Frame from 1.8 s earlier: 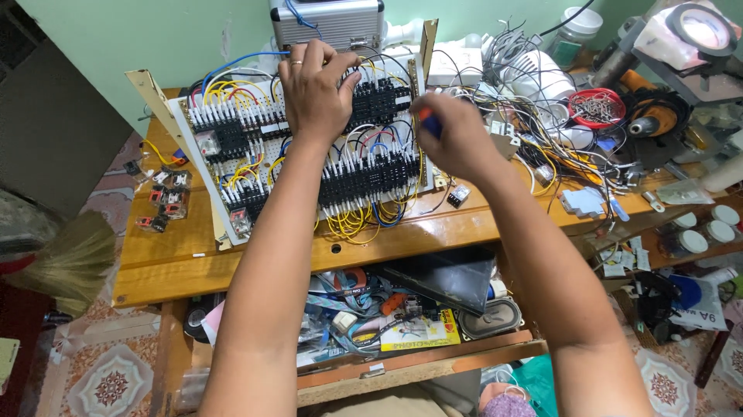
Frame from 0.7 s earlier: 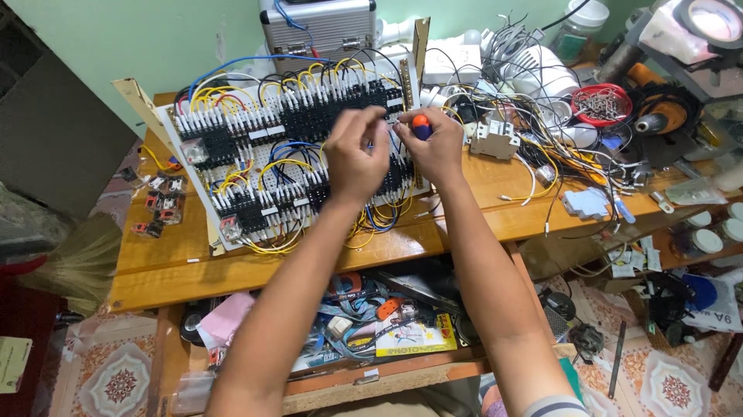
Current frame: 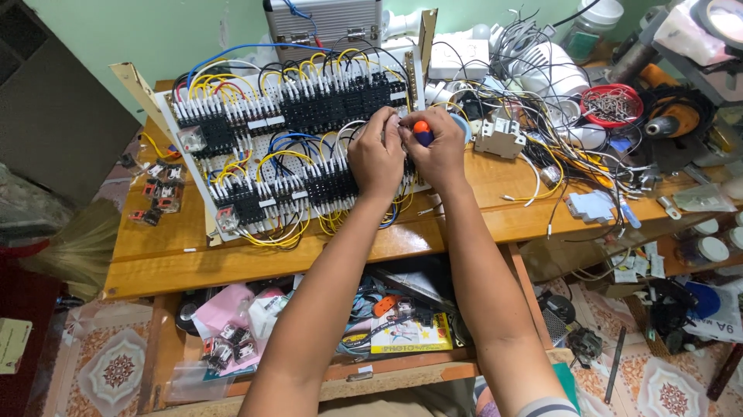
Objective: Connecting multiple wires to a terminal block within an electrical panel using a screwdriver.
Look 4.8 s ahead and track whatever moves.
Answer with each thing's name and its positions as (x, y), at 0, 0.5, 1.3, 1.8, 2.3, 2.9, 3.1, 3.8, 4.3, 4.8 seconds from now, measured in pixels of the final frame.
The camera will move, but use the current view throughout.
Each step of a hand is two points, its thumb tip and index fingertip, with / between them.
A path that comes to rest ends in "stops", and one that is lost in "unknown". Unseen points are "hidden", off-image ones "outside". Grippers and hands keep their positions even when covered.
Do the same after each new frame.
orange and blue screwdriver: (423, 133) (419, 136) (444, 122) stops
black wire with white ends: (403, 73) (404, 75) (413, 78) (411, 81) (411, 80) (410, 78) (411, 79) (415, 80) stops
left hand: (393, 117)/(395, 110) (398, 120)/(396, 117) (401, 122)/(399, 121) (405, 122)/(403, 124) (405, 121)/(403, 126) (406, 121)/(403, 126) (404, 120)/(403, 127) stops
right hand: (402, 128)/(403, 122) (405, 132)/(404, 128) (416, 120)/(420, 106) (413, 124)/(424, 111) stops

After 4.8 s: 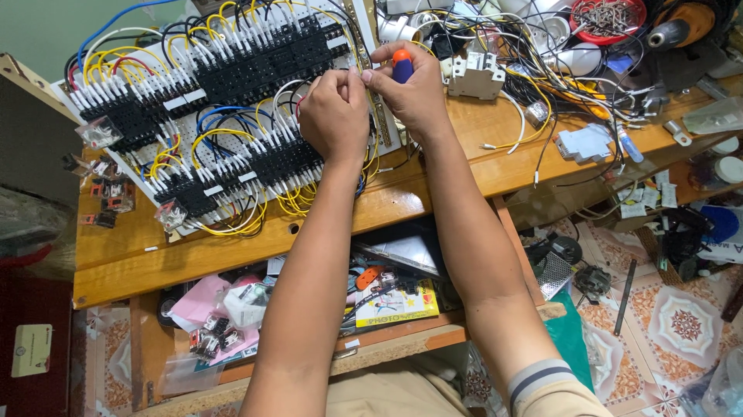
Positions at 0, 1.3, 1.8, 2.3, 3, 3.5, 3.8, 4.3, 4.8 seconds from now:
orange and blue screwdriver: (402, 66) (389, 49) (380, 51) (377, 56) (377, 66) (377, 62) (379, 61) (383, 56) (386, 57)
right hand: (361, 74)/(373, 60) (370, 57)/(388, 36) (361, 60)/(377, 36) (372, 55)/(372, 40) (365, 55)/(366, 50) (368, 55)/(359, 43) (373, 55)/(367, 36) (374, 45)/(375, 44) (375, 44)/(377, 46)

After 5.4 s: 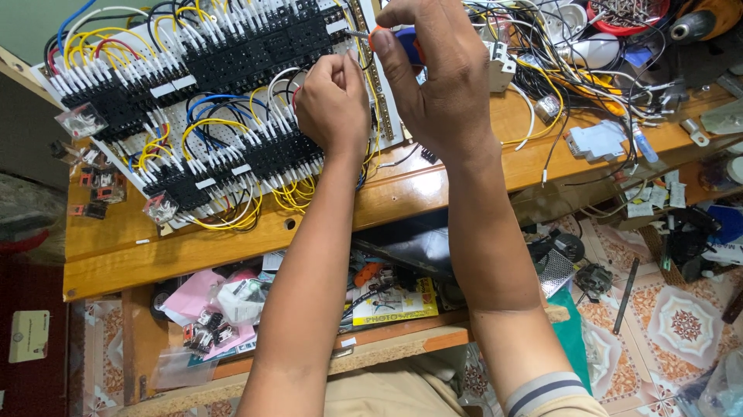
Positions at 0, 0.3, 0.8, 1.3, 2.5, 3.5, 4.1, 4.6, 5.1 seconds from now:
orange and blue screwdriver: (396, 42) (390, 42) (381, 46) (379, 37) (361, 35) (370, 38) (408, 103) (451, 146) (458, 138)
black wire with white ends: (355, 14) (355, 14) (354, 6) outside outside outside stops
left hand: (347, 52)/(354, 79) (346, 46)/(355, 66) (346, 43)/(356, 67) (345, 40)/(357, 68) (345, 39)/(356, 67) (349, 84)/(356, 114) outside outside (348, 258)/(384, 282)
right hand: (382, 29)/(385, 28) (392, 52)/(381, 26) (370, 46)/(380, 25) (364, 38)/(385, 14) (360, 45)/(363, 11) (344, 28)/(384, 32) (416, 78)/(425, 88) (466, 125)/(475, 123) (476, 117)/(481, 116)

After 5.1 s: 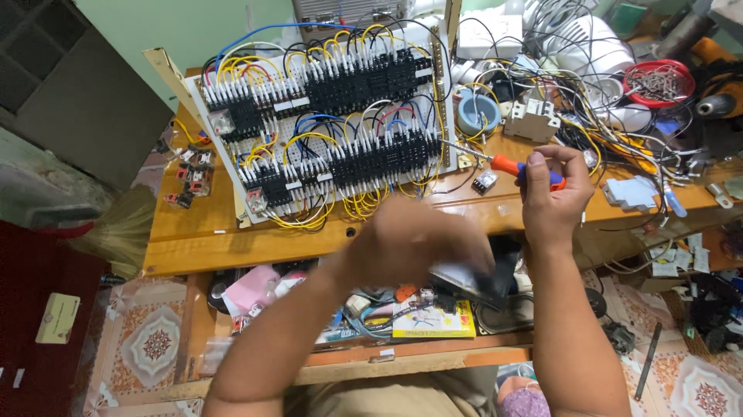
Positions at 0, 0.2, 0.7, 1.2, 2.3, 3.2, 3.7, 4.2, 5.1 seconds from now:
orange and blue screwdriver: (518, 169) (517, 169) (510, 171) (506, 174) (460, 49) (460, 53) (461, 54) (557, 103) hidden
black wire with white ends: (441, 45) (441, 45) (441, 45) (441, 45) (430, 34) (428, 38) (429, 42) (440, 47) (440, 47)
left hand: (453, 237)/(480, 259) (361, 39)/(376, 32) (369, 17)/(364, 12) (382, 38)/(366, 29) (374, 42)/(381, 22) (369, 41)/(385, 24) (367, 48)/(388, 32) (373, 34)/(382, 8) (366, 32)/(373, 13)
right hand: (537, 152)/(539, 153) (533, 154)/(537, 155) (523, 159)/(528, 158) (517, 162)/(522, 162) (436, 48)/(452, 49) (435, 50)/(448, 57) (436, 52)/(450, 66) (527, 87)/(528, 83) (490, 159)/(474, 158)

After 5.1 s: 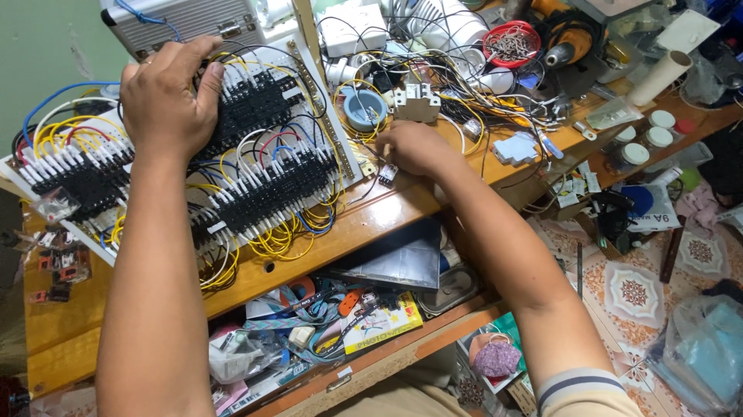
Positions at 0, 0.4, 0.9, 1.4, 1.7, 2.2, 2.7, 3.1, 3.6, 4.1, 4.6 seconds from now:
orange and blue screwdriver: hidden hidden (429, 156) (407, 235) (389, 239) hidden hidden hidden hidden hidden hidden
short yellow wire with white ends: hidden (396, 154) (393, 172) (363, 262) (360, 269) (333, 254) (332, 265) (331, 266) (328, 264) (323, 255) (324, 263)
left hand: (217, 64)/(217, 42) (220, 65)/(218, 40) (223, 70)/(215, 38) (342, 231)/(344, 199) (328, 240)/(329, 223) (312, 256)/(316, 245) (327, 266)/(326, 257) (327, 269)/(327, 260) (323, 264)/(322, 253) (309, 257)/(314, 252) (317, 263)/(319, 255)
right hand: (393, 154)/(378, 156) (410, 155)/(414, 156) (400, 157)/(398, 153) (377, 254)/(383, 251) (356, 257)/(363, 243) (331, 252)/(331, 251) (329, 263)/(333, 263) (328, 263)/(331, 264) (330, 260)/(332, 258) (323, 255)/(319, 249) (322, 259)/(320, 260)

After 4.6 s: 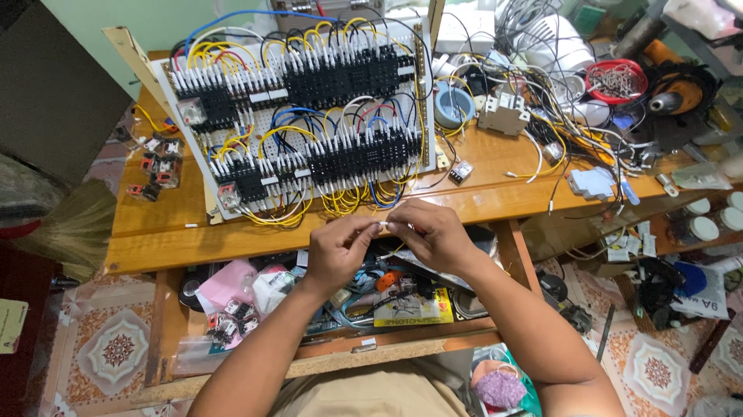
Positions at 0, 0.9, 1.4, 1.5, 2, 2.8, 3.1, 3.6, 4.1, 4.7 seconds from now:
short yellow wire with white ends: (387, 228) (383, 225) (387, 228) (391, 226) (393, 202) (380, 1) (379, 4) outside (378, 0) (381, 5)
left hand: (379, 227)/(383, 220) (374, 223)/(377, 219) (378, 227)/(378, 222) (384, 231)/(387, 227) (379, 220)/(384, 215) (353, 34)/(351, 37) stops
right hand: (387, 224)/(385, 224) (388, 225)/(387, 218) (398, 215)/(397, 211) (398, 217)/(397, 215) (408, 207)/(406, 190) (425, 193)/(426, 188) (422, 195)/(423, 190) (419, 196)/(420, 192) stops

